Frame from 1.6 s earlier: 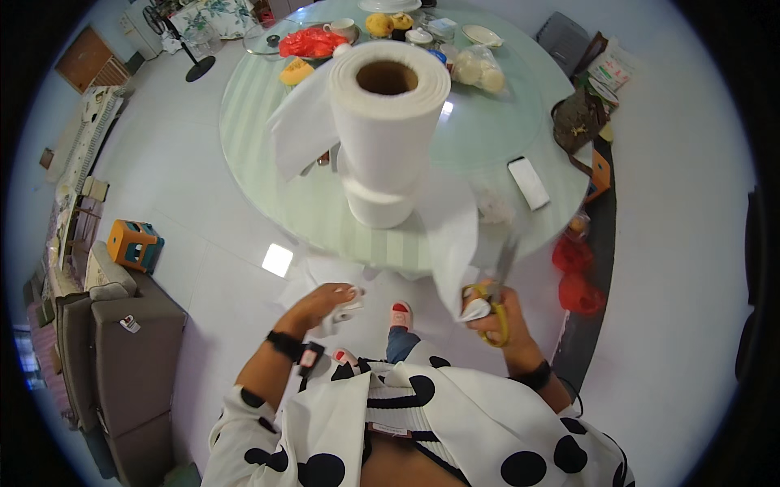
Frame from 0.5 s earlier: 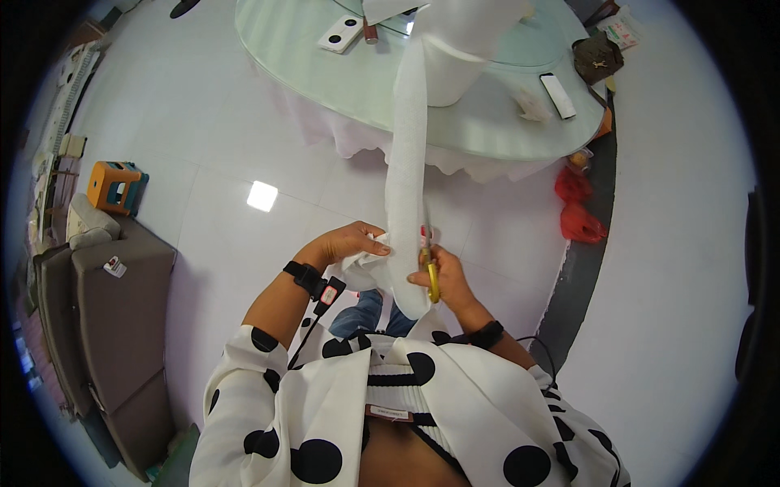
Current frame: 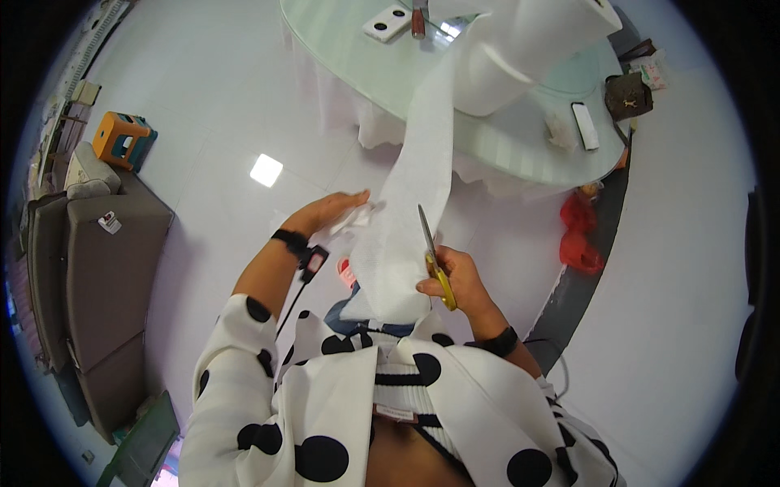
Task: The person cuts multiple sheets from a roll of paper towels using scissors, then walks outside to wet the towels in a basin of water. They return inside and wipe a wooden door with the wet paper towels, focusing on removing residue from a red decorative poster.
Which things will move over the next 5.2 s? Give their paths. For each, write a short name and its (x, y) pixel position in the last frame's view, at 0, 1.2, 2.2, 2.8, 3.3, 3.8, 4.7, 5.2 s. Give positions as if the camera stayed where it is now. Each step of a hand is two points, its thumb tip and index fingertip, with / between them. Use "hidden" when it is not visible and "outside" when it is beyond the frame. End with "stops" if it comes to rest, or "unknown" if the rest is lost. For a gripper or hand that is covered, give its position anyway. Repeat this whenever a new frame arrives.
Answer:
yellow-handled scissors: (435, 264) (434, 270) (405, 241) (390, 229) (384, 223) (419, 240) (474, 206) (464, 202)
bunch of white paper towel sheets: (353, 224) (343, 269) (371, 271) (374, 269) (363, 265) (341, 273) outside outside
left hand: (368, 195)/(370, 211) (356, 254)/(368, 237) (367, 229)/(373, 236) (368, 226)/(367, 233) (368, 226)/(363, 227) (347, 243)/(344, 234) outside outside
right hand: (418, 286)/(427, 272) (421, 295)/(424, 266) (394, 269)/(408, 247) (384, 254)/(401, 237) (377, 252)/(398, 237) (419, 265)/(431, 241) (467, 221)/(482, 215) (452, 217)/(472, 218)

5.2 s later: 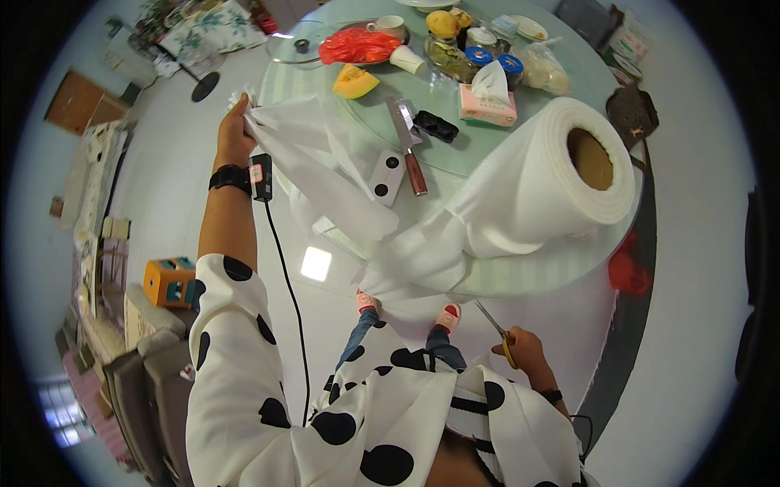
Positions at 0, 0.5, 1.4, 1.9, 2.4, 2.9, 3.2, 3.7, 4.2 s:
yellow-handled scissors: (501, 334) (441, 363) (462, 337) (443, 300) (439, 263) (435, 238) (441, 223) (445, 218) (450, 220)
bunch of white paper towel sheets: (319, 164) (324, 140) stops
white paper towel sheet: (408, 262) (408, 262) (418, 263) (386, 239) (386, 228) (388, 212) (391, 209) (385, 217) (412, 220)
left hand: (245, 94)/(255, 97) (273, 102)/(260, 107) (425, 232)/(430, 218) (397, 219)/(397, 218) (412, 185)/(411, 189) (414, 159)/(416, 165) (413, 152)/(417, 167) (406, 191)/(406, 183) (450, 184)/(454, 186)
right hand: (493, 352)/(510, 344) (425, 377)/(446, 376) (442, 346)/(458, 346) (425, 305)/(437, 306) (424, 264)/(433, 274) (426, 235)/(424, 243) (443, 216)/(429, 221) (429, 215)/(433, 231) (440, 223)/(443, 236)

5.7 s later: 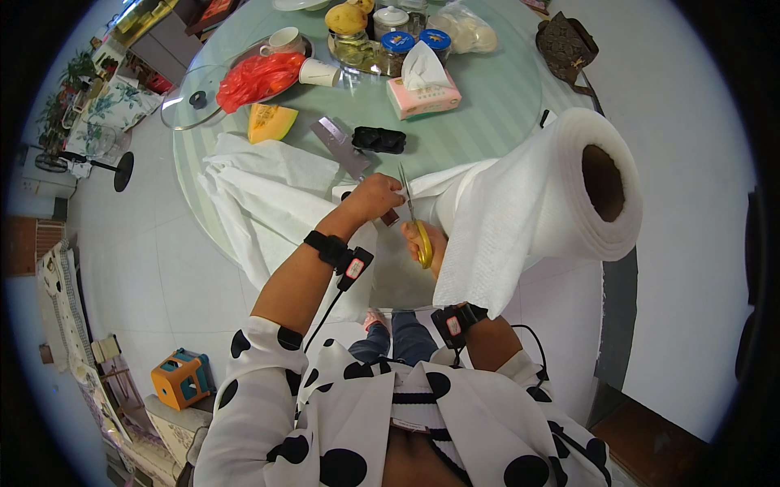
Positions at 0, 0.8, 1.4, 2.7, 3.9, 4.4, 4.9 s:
yellow-handled scissors: (414, 224) (413, 225) (441, 306) (597, 213) (480, 351) (429, 278) (414, 252)
white paper towel sheet: (366, 250) (369, 270) (289, 219) stops
white paper towel sheet: hidden hidden hidden (568, 194) (387, 316) (363, 307) (358, 297)
left hand: (402, 202)/(391, 200) (403, 235)/(400, 228) (202, 138)/(189, 141) (375, 121)/(393, 134) (384, 259)/(384, 264) (375, 245)/(370, 257) (381, 247)/(382, 249)
right hand: (407, 222)/(406, 237) (406, 227)/(407, 243) (433, 315)/(435, 319) (584, 212)/(589, 212) (468, 369)/(479, 358) (420, 299)/(423, 289) (413, 264)/(415, 267)

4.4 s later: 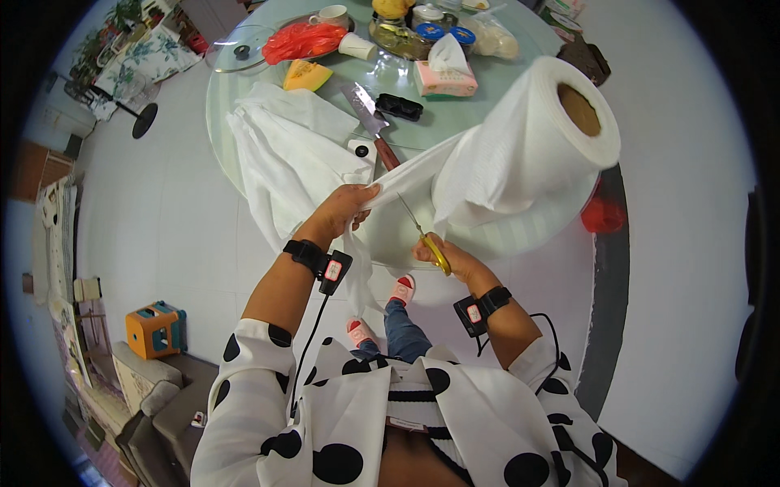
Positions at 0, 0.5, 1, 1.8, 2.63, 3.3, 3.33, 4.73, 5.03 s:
yellow-handled scissors: (424, 239) (414, 207) (412, 212) (421, 213) (476, 291) (549, 84) (552, 85) (461, 343) (427, 273)
white paper towel sheet: (356, 250) (354, 247) (358, 247) (375, 256) (282, 162) stops
white paper towel sheet: hidden hidden hidden hidden hidden hidden hidden (358, 276) (350, 251)
left hand: (380, 190)/(372, 201) (384, 198)/(384, 202) (384, 204)/(383, 200) (392, 225)/(394, 221) (388, 174)/(382, 144) (498, 94)/(502, 92) (492, 91)/(496, 89) (370, 223)/(376, 229) (370, 222)/(374, 222)
right hand: (413, 254)/(416, 251) (412, 215)/(412, 223) (412, 210)/(410, 226) (411, 219)/(416, 232) (467, 304)/(474, 305) (527, 145)/(526, 139) (531, 147)/(531, 141) (446, 356)/(451, 351) (417, 280)/(422, 281)

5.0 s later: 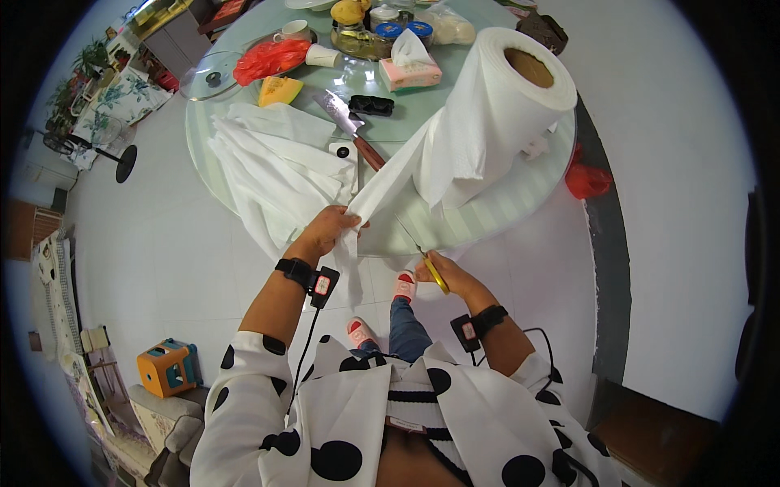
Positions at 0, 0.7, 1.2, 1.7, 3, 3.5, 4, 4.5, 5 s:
yellow-handled scissors: (425, 258) (397, 221) (398, 218) (395, 212) (486, 272) (536, 87) (568, 145) (488, 344) (431, 357)
white paper towel sheet: (347, 250) (349, 259) (343, 262) (354, 261) (272, 182) stops
white paper towel sheet: hidden hidden hidden hidden hidden hidden (555, 129) (465, 283) (410, 286)
left hand: (361, 217)/(365, 218) (366, 212)/(368, 218) (367, 213)/(365, 215) (370, 214)/(366, 216) (394, 184)/(386, 158) (456, 78)/(463, 78) (403, 73)/(408, 79) (427, 251)/(442, 265) (402, 224)/(424, 225)
right hand: (417, 266)/(422, 268) (400, 215)/(394, 235) (392, 228)/(399, 232) (386, 224)/(401, 231) (478, 281)/(482, 283) (520, 118)/(513, 114) (548, 147)/(552, 142) (481, 373)/(480, 354) (430, 369)/(434, 358)

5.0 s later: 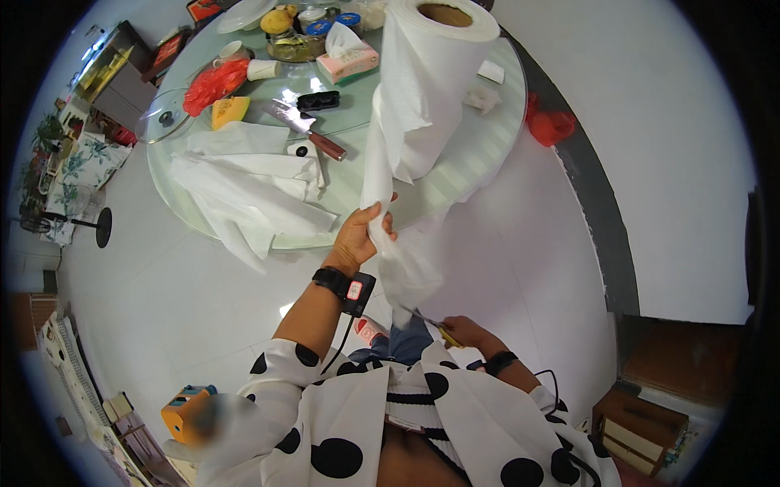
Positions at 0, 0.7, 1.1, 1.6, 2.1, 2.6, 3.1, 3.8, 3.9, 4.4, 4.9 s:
yellow-handled scissors: (440, 330) (391, 224) (375, 208) (366, 203) (369, 193) (374, 198) (402, 206) (486, 209) (500, 177) (458, 19) (547, 143)
white paper towel sheet: (396, 258) (330, 240) (322, 238) (335, 241) (338, 238) (345, 240) (311, 220) (253, 143) stops
left hand: (372, 200)/(395, 197) (342, 195)/(343, 203) (330, 188)/(336, 197) (342, 195)/(346, 205) (353, 189)/(352, 199) (357, 199)/(354, 210) (280, 150)/(290, 159) (347, 159)/(344, 153) (331, 124)/(332, 119) (395, 59)/(404, 58) (336, 134)/(345, 140)
right hand: (442, 342)/(444, 330) (395, 217)/(388, 238) (377, 219)/(384, 225) (367, 208)/(372, 217) (370, 192)/(381, 207) (374, 213)/(387, 214) (405, 217)/(412, 224) (478, 220)/(482, 224) (490, 187)/(491, 194) (444, 69)/(444, 66) (527, 156)/(531, 154)

